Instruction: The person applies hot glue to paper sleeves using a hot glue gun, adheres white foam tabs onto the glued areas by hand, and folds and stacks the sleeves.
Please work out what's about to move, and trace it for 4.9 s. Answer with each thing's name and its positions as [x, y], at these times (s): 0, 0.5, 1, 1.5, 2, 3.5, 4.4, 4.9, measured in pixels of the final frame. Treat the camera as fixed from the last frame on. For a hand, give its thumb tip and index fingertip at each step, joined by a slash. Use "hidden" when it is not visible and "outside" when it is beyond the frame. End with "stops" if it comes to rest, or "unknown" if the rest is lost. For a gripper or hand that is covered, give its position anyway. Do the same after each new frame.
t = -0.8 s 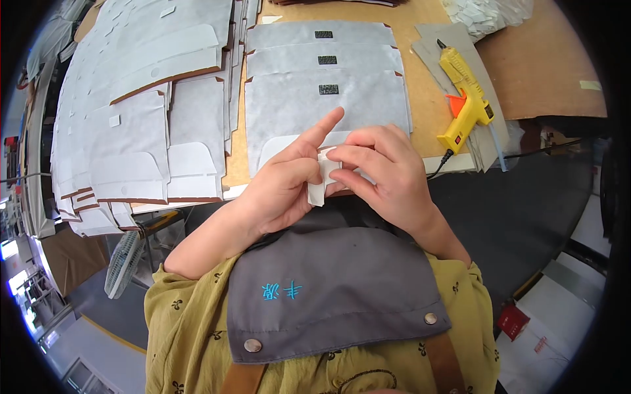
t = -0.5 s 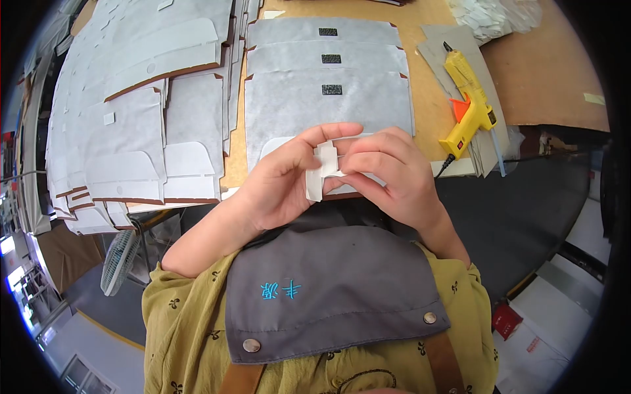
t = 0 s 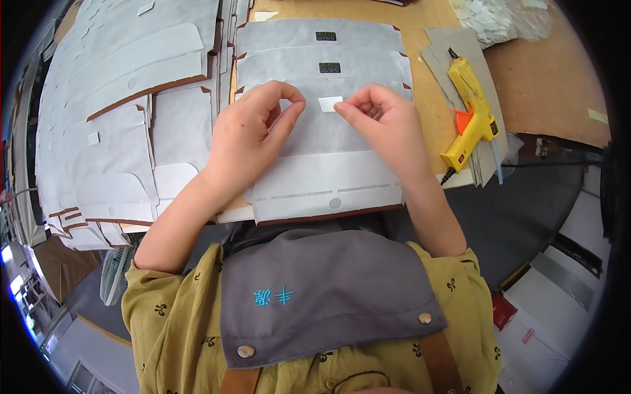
yellow hot glue gun: [475, 110] [475, 110] [475, 110] [475, 110] [475, 110] [560, 185] [425, 108] [426, 109]
left hand: [295, 110]/[295, 104] [304, 121]/[320, 107] [301, 125]/[326, 105] [300, 121]/[327, 102] [301, 119]/[321, 100] [442, 118]/[444, 108] [280, 105]/[289, 87] [280, 108]/[291, 85]
right hand: [339, 106]/[348, 109] [337, 103]/[349, 109] [353, 128]/[342, 102] [345, 128]/[340, 97] [446, 118]/[454, 116] [547, 222]/[552, 172] [418, 135]/[407, 102] [421, 135]/[408, 103]

